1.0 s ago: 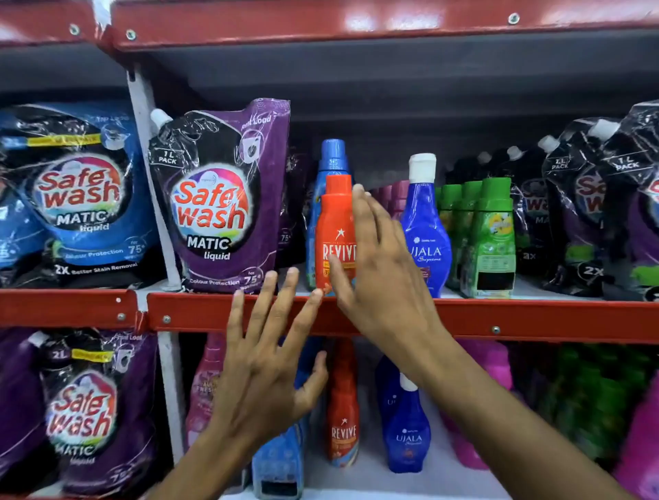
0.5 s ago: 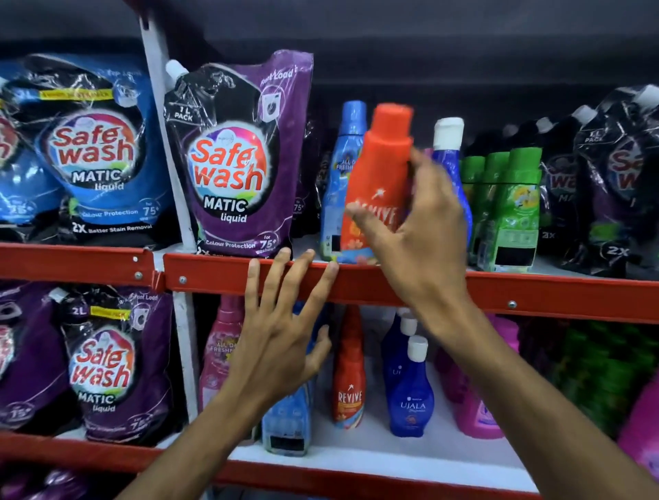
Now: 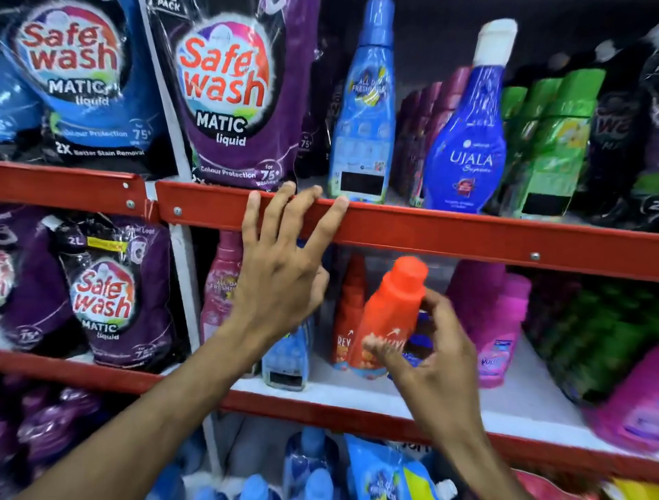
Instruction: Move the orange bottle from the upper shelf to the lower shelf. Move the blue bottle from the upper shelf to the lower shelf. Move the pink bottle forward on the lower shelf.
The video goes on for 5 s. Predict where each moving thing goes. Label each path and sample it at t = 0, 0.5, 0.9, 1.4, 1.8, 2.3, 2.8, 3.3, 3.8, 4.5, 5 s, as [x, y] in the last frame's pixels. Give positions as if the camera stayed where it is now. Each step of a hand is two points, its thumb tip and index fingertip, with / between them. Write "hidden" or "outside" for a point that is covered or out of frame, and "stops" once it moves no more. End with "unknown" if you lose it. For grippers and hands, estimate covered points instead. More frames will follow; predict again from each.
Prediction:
orange Revive bottle: [389, 318] [351, 356] [348, 362] stops
blue Ujala bottle with white cap: [472, 129] [472, 129] [472, 129] [472, 129] [471, 122] [600, 147] [432, 350] [413, 362] stops
pink Vanish bottle: [636, 404] [636, 404] [636, 404] [636, 404] [636, 404] [636, 404] [636, 404] [636, 404] [636, 404] [658, 379] [564, 368]
left hand: [312, 267]/[334, 194] [302, 262]/[334, 193] [318, 264]/[335, 194] [385, 271]/[388, 189] [384, 273]/[397, 196] [382, 269]/[399, 196] [378, 273]/[397, 195] [382, 277]/[399, 197] [481, 449]/[511, 382] [461, 490]/[476, 423] outside/[485, 435]
right hand: [364, 347]/[401, 293] [338, 367]/[363, 333] [361, 347]/[388, 309] [455, 199]/[518, 119] [423, 172]/[518, 66] [502, 222]/[655, 127] [400, 380]/[444, 334] [383, 388]/[427, 345] [508, 401]/[557, 366] [611, 413]/outside [525, 404]/[587, 390]

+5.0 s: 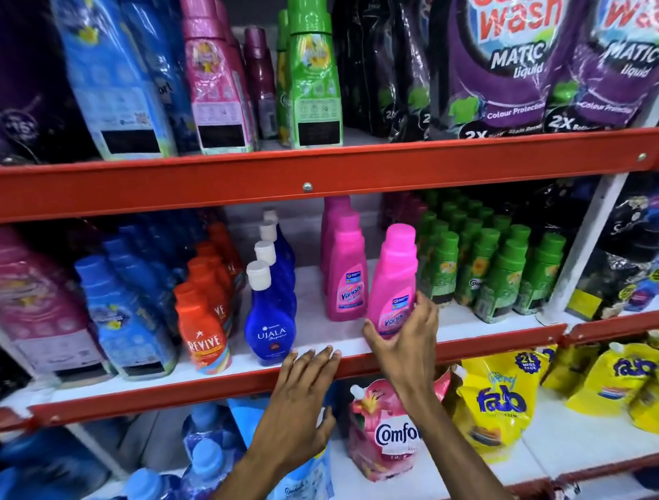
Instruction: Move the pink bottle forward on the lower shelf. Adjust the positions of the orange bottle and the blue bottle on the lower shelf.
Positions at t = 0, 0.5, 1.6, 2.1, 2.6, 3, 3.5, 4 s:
pink Vanish bottle: [393, 281] [353, 282] [355, 287] stops
left hand: [329, 423]/[338, 359] [316, 419]/[329, 356] [196, 365]/[178, 339] [197, 360]/[184, 342] [211, 369]/[202, 368] [245, 352]/[240, 331] [247, 348]/[241, 329] [314, 348]/[311, 336]
right hand: [365, 322]/[413, 295] [330, 322]/[373, 303] [212, 363]/[205, 343] [212, 362]/[206, 340] [273, 359]/[263, 353] [285, 342]/[284, 314] [285, 340]/[288, 315] [377, 333]/[381, 316]

